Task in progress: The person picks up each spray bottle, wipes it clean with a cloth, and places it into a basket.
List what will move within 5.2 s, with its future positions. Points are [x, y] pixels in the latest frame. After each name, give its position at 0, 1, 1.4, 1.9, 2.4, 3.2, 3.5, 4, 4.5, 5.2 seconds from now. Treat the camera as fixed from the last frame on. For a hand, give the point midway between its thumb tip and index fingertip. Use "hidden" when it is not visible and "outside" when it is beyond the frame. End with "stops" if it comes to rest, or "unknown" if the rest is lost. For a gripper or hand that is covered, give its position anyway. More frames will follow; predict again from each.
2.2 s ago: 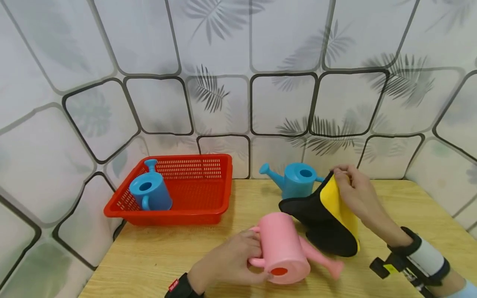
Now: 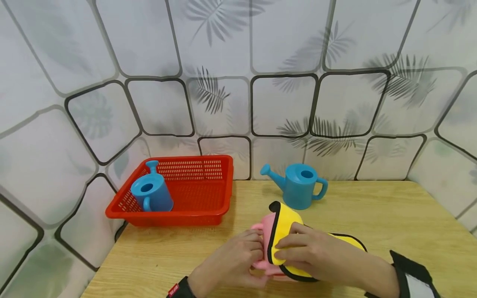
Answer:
pink watering can: [273, 247] [290, 259] [285, 252] [274, 244] [272, 245] [282, 252] [280, 249] [276, 246] [272, 245] [275, 250]
yellow and black cloth: [298, 238] [311, 241] [304, 239] [299, 236] [300, 238] [311, 241] stops
left hand: [266, 269] [273, 277] [267, 272] [262, 266] [261, 268] [262, 276] [261, 274] [259, 268] [256, 269] [259, 272]
right hand: [280, 265] [289, 227] [288, 233] [286, 250] [285, 253] [292, 227] [293, 228] [294, 251] [293, 273] [296, 261]

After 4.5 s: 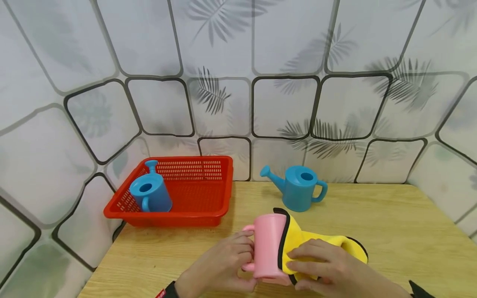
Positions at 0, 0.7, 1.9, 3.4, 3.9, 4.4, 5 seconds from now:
pink watering can: [271, 248] [274, 253] [280, 256] [273, 251] [270, 249] [276, 256] [280, 261]
yellow and black cloth: [313, 245] [312, 246] [315, 240] [328, 247] [331, 249] [333, 248] [338, 245]
left hand: [255, 272] [258, 275] [261, 277] [256, 274] [252, 273] [258, 277] [260, 281]
right hand: [292, 277] [296, 265] [307, 253] [316, 268] [322, 273] [315, 272] [304, 248]

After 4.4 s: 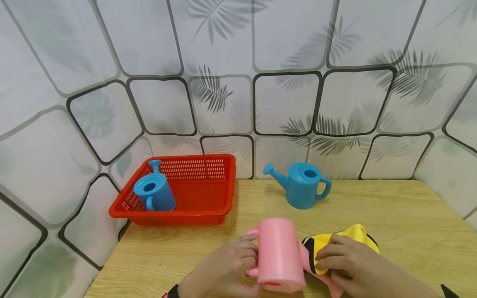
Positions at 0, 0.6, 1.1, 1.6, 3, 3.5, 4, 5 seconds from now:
pink watering can: [279, 253] [284, 258] [280, 253] [271, 245] [198, 181] [188, 185] [185, 188] [184, 189]
left hand: [262, 274] [264, 279] [261, 274] [254, 268] [187, 194] [183, 198] [183, 199] [182, 202]
right hand: [319, 269] [308, 245] [312, 274] [325, 279] [343, 280] stops

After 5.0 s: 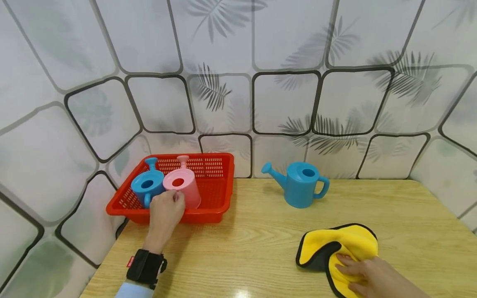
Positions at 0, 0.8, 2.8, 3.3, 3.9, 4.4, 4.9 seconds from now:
blue watering can: [301, 185] [301, 185] [283, 221] [287, 226] [284, 222] [284, 217] [287, 220]
yellow and black cloth: [339, 252] [339, 252] [323, 244] [319, 242] [309, 246] [309, 248] [309, 260]
left hand: [180, 200] [246, 198] [263, 210] [268, 215] [272, 216] stops
right hand: [341, 279] [341, 279] [332, 255] [320, 238] [295, 226] [293, 221] [290, 235]

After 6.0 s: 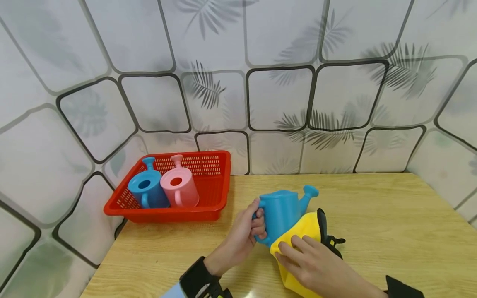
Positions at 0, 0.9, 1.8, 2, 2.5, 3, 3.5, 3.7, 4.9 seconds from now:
blue watering can: [281, 216] [279, 228] [277, 233] [277, 232] [277, 229] [274, 221] [272, 219] [272, 219] [273, 227]
yellow and black cloth: [304, 247] [301, 255] [302, 255] [303, 255] [299, 256] [298, 257] [297, 259] [297, 259] [298, 254]
left hand: [258, 207] [255, 217] [255, 221] [254, 220] [252, 218] [246, 214] [243, 212] [243, 212] [246, 217]
right hand: [281, 260] [285, 236] [289, 225] [288, 227] [283, 240] [281, 258] [279, 270] [279, 269] [285, 234]

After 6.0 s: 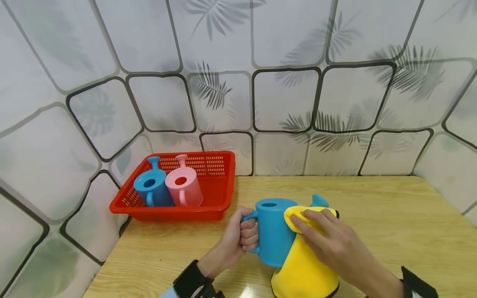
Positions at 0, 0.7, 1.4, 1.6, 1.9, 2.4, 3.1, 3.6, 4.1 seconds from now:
blue watering can: [276, 230] [270, 223] [267, 219] [267, 219] [267, 219] [273, 226] [274, 227] [273, 225] [268, 218]
yellow and black cloth: [305, 257] [305, 260] [307, 260] [307, 260] [308, 261] [306, 265] [301, 258] [305, 264] [307, 267]
left hand: [247, 219] [240, 215] [235, 212] [234, 212] [234, 213] [241, 218] [244, 223] [242, 222] [234, 215]
right hand: [297, 229] [292, 253] [298, 265] [298, 263] [298, 259] [296, 248] [301, 220] [301, 231] [303, 240]

